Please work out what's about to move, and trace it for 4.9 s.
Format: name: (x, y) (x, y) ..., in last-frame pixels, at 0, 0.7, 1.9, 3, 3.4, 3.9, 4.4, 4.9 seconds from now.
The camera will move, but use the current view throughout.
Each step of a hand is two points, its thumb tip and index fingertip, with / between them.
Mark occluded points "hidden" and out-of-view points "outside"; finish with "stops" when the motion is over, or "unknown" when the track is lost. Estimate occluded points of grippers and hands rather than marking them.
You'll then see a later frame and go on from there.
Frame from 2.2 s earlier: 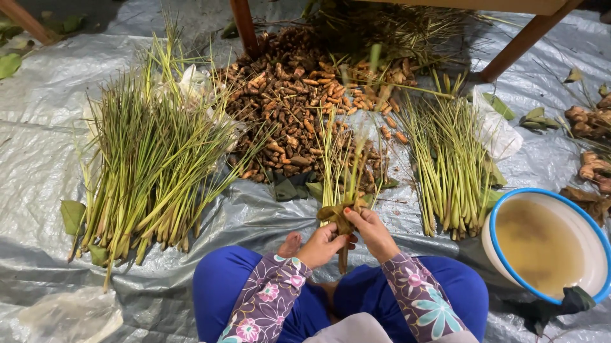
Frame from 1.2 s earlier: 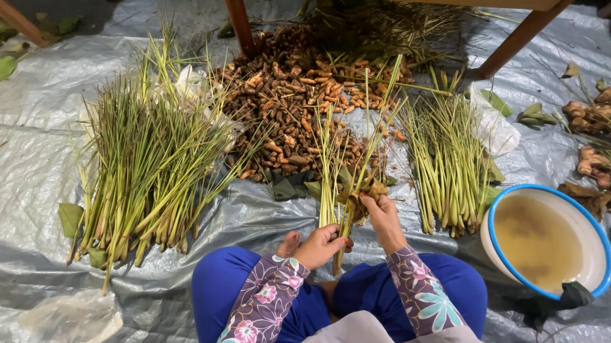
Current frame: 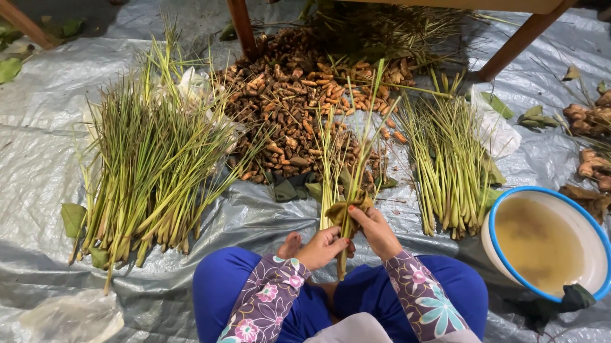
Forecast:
brown wiping cloth: (348, 212) (351, 204) (365, 197) (337, 214) (347, 210) (349, 208) (342, 206) (348, 209)
small bunch of lemongrass stalks: (358, 177) (333, 161) (342, 173) (347, 173) (361, 177) (358, 178) (341, 183) (355, 187)
left hand: (353, 239)/(353, 241) (321, 214)/(321, 203) (333, 224)/(332, 214) (338, 225)/(334, 220) (340, 233)/(342, 223) (338, 224)/(343, 224) (328, 220)/(334, 218) (341, 231)/(347, 225)
right hand: (345, 205)/(341, 210) (344, 225)/(340, 225) (351, 205)/(355, 218) (336, 219)/(334, 216) (347, 209)/(346, 206) (349, 210)/(348, 207) (337, 217)/(352, 193) (335, 218)/(339, 204)

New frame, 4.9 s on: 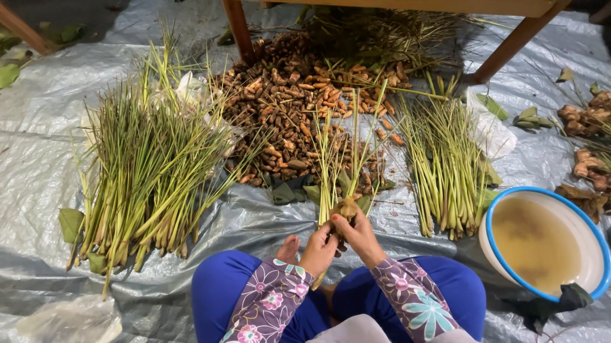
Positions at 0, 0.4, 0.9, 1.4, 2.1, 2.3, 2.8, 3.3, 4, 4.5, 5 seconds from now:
brown wiping cloth: (346, 211) (355, 207) (358, 204) (354, 209) (362, 200) (381, 188) (343, 213) (379, 196) (349, 210) (374, 196) (336, 222)
small bunch of lemongrass stalks: (352, 189) (365, 189) (363, 195) (364, 192) (359, 198) (334, 203) (346, 194) (385, 174) (355, 172) (363, 170) (347, 172)
left hand: (338, 232)/(345, 226) (342, 235)/(349, 227) (346, 233)/(352, 229) (341, 231)/(347, 235) (340, 230)/(346, 229) (332, 221)/(340, 225) (335, 233)/(323, 205) (344, 246)/(347, 244) (345, 241)/(348, 239) (346, 241)/(347, 238) (337, 236)/(333, 220)
right hand: (333, 220)/(337, 206) (351, 200)/(346, 198) (355, 198)/(350, 197) (348, 201)/(346, 198) (375, 183)/(358, 181) (400, 186)/(384, 172) (337, 216)/(336, 209) (379, 179)/(371, 179) (338, 209)/(336, 204) (375, 188)/(367, 186) (331, 218)/(325, 229)

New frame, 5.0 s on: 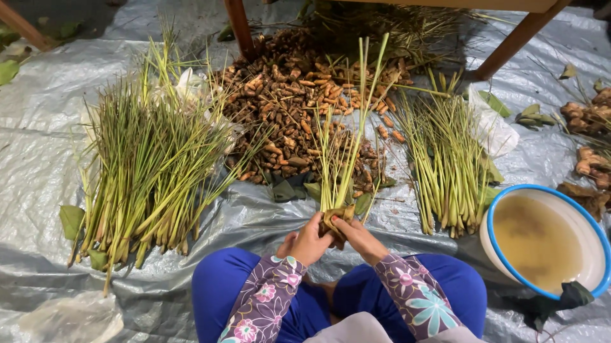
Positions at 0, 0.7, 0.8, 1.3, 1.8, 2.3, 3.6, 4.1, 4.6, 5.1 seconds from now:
brown wiping cloth: (337, 220) (370, 198) (364, 202) (343, 220) (360, 207) (365, 201) (359, 206) (349, 210) (346, 210) (358, 205)
small bunch of lemongrass stalks: (348, 170) (367, 164) (347, 160) (354, 166) (368, 165) (382, 163) (366, 170) (354, 169) (351, 172) (365, 178)
left hand: (337, 234)/(334, 218) (346, 234)/(343, 226) (336, 223)/(333, 217) (337, 227)/(338, 220) (348, 236)/(349, 231) (350, 242)/(345, 229) (354, 244)/(356, 241) (348, 237)/(349, 231) (348, 235)/(348, 237) (356, 255)/(359, 248)
right hand: (331, 216)/(326, 227) (376, 184)/(364, 183) (373, 188)/(362, 186) (338, 218)/(333, 214) (353, 199)/(349, 195) (361, 193)/(356, 191) (352, 202)/(351, 200) (343, 210)/(342, 207) (339, 207)/(334, 209) (353, 198)/(348, 195)

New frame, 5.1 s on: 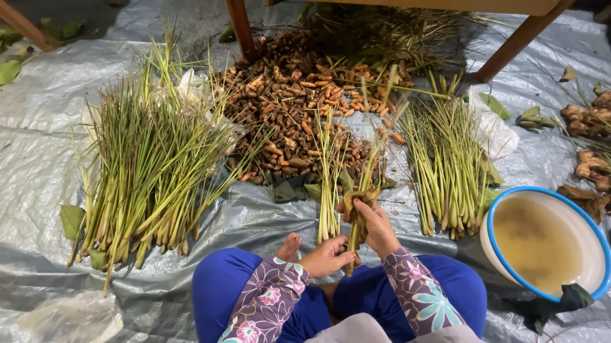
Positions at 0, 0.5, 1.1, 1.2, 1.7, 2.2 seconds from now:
brown wiping cloth: (359, 206) (345, 208) (345, 212) (346, 210) (346, 210) (361, 201)
small bunch of lemongrass stalks: (367, 179) (348, 180) (350, 178) (351, 178) (360, 181) (373, 181)
left hand: (357, 255)/(360, 249) (336, 224)/(340, 231) (334, 223)/(339, 233) (334, 224)/(339, 234) (335, 226)/(340, 238) (342, 230)/(347, 242)
right hand: (355, 198)/(349, 196) (341, 210)/(336, 210) (345, 212)/(367, 196) (343, 212)/(364, 195) (340, 207)/(338, 206) (360, 193)/(357, 192)

